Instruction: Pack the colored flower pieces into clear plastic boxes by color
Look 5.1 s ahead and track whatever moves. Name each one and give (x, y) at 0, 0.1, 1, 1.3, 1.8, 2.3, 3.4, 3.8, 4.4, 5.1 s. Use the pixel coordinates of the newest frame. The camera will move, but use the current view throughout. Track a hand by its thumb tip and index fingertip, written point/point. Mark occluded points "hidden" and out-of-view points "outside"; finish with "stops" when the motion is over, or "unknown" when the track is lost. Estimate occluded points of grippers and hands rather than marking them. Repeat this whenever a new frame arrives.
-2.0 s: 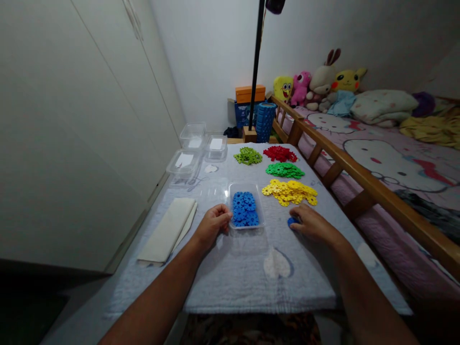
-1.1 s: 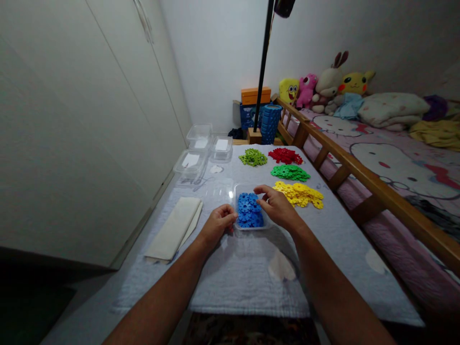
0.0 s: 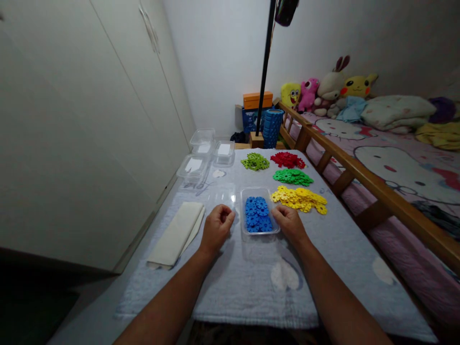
clear plastic lid: (221, 201) (221, 201) (221, 203) (221, 203) (221, 193) (254, 203) (258, 208) stops
left hand: (234, 214)/(231, 217) (232, 216)/(231, 214) (231, 217)/(233, 219) (229, 214)/(230, 218) (201, 194)/(202, 200) (245, 216)/(243, 225) (247, 213)/(242, 223) (248, 216)/(241, 226) (248, 217)/(241, 223) (249, 219)/(241, 227)
right hand: (271, 210)/(278, 220) (272, 209)/(279, 219) (272, 207)/(279, 219) (273, 207)/(279, 219) (277, 205)/(277, 201) (274, 206)/(274, 198) (274, 210)/(273, 202) (272, 210)/(273, 202) (272, 210)/(273, 202) (270, 215)/(269, 205)

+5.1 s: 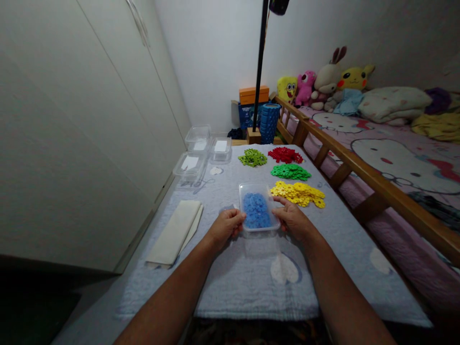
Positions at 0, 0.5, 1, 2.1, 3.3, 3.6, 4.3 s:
clear plastic box of blue flower pieces: (257, 210) (257, 209) (257, 210) (257, 209) (262, 213) (262, 213) (270, 217)
clear plastic lid: (258, 206) (258, 206) (257, 206) (258, 205) (264, 209) (262, 210) (272, 214)
right hand: (269, 210)/(268, 201) (269, 210)/(268, 201) (270, 209)/(268, 201) (270, 206)/(267, 199) (278, 210)/(284, 215) (283, 225)/(289, 227) (296, 228)/(298, 232)

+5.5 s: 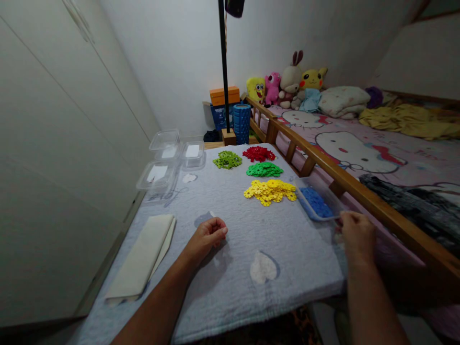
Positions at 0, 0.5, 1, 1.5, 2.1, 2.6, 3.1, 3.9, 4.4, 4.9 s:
clear plastic box of blue flower pieces: (317, 200) (317, 200) (324, 204) (324, 203) (328, 204) stops
clear plastic lid: (320, 196) (320, 196) (327, 201) (327, 199) (331, 201) stops
right hand: (339, 212)/(343, 213) (311, 211)/(329, 200) (320, 213)/(336, 206) (318, 215)/(320, 209) (326, 215)/(323, 212) (327, 217)/(325, 212) (293, 219)/(288, 214) (325, 214)/(322, 209) stops

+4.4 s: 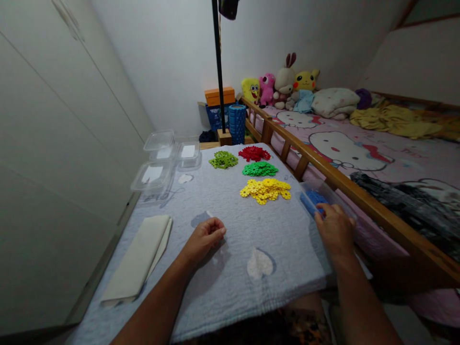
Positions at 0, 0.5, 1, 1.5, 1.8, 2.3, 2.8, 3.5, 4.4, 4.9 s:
pile of yellow flower pieces: (266, 191) (266, 191) (266, 191) (263, 190) (260, 191) (248, 201) (243, 208) stops
left hand: (228, 230)/(222, 233) (228, 229)/(222, 233) (229, 229)/(223, 232) (230, 229)/(224, 233) (231, 230)/(224, 234) (231, 231)/(225, 235) (231, 232)/(226, 236) (240, 232)/(228, 205) (237, 213)/(230, 191) (167, 191)/(165, 180)
right hand: (319, 212)/(316, 206) (319, 212)/(317, 207) (280, 203)/(279, 197) (270, 181)/(276, 179) (268, 185)/(270, 182) (254, 201)/(254, 192) (243, 192)/(241, 188) (240, 199)/(238, 193) (246, 192)/(243, 188) (247, 196)/(245, 193)

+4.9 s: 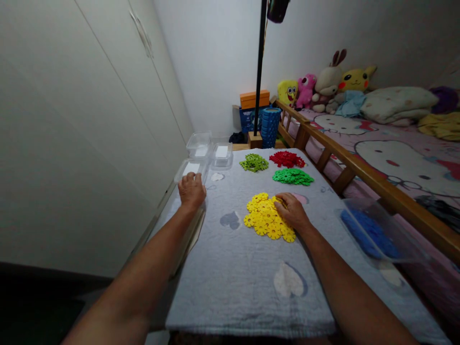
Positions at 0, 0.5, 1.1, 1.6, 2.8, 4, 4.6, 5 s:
clear plastic box: (191, 173) (198, 175) (235, 190) (236, 192) (236, 192) (239, 198) (237, 202) (235, 202)
clear lid with white label: (191, 169) (198, 169) (234, 184) (204, 185) (210, 194) stops
yellow flower piece: hidden hidden hidden hidden hidden hidden (261, 199) (241, 216)
left hand: (202, 186)/(201, 176) (204, 183)/(206, 182) (244, 202)/(243, 202) (200, 186)/(195, 190) (224, 207)/(219, 191) (241, 216)/(248, 216) (236, 222)/(230, 210) (227, 212)/(220, 206)
right hand: (276, 203)/(274, 199) (276, 203)/(274, 200) (276, 203)/(274, 201) (276, 203)/(274, 201) (282, 203)/(276, 200) (282, 201)/(277, 201) (266, 198)/(262, 196) (246, 207)/(242, 209)

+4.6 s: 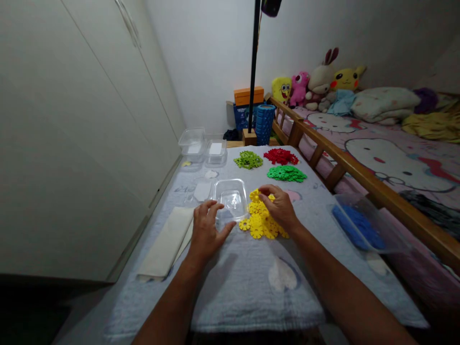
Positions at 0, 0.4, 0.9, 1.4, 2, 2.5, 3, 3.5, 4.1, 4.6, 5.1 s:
yellow flower piece: (255, 196) (238, 212) (225, 221) stops
yellow flower piece: (244, 225) (244, 225) (244, 225) (248, 225) (235, 218) stops
yellow flower piece: hidden hidden hidden hidden hidden hidden hidden (267, 209) (252, 198) (237, 216) (237, 216)
left hand: (230, 220)/(224, 207) (221, 210)/(213, 204) (215, 210)/(209, 203) (214, 209)/(209, 205) (218, 212)/(216, 205) (217, 212)/(214, 205) stops
right hand: (260, 194)/(257, 193) (240, 204)/(236, 206) (249, 222)/(251, 216) (247, 223)/(248, 226) (233, 211)/(230, 209) (260, 199)/(254, 197) (265, 210)/(264, 204) (269, 208)/(268, 207) (256, 203)/(256, 203) (252, 203)/(247, 203) (253, 211)/(251, 206)

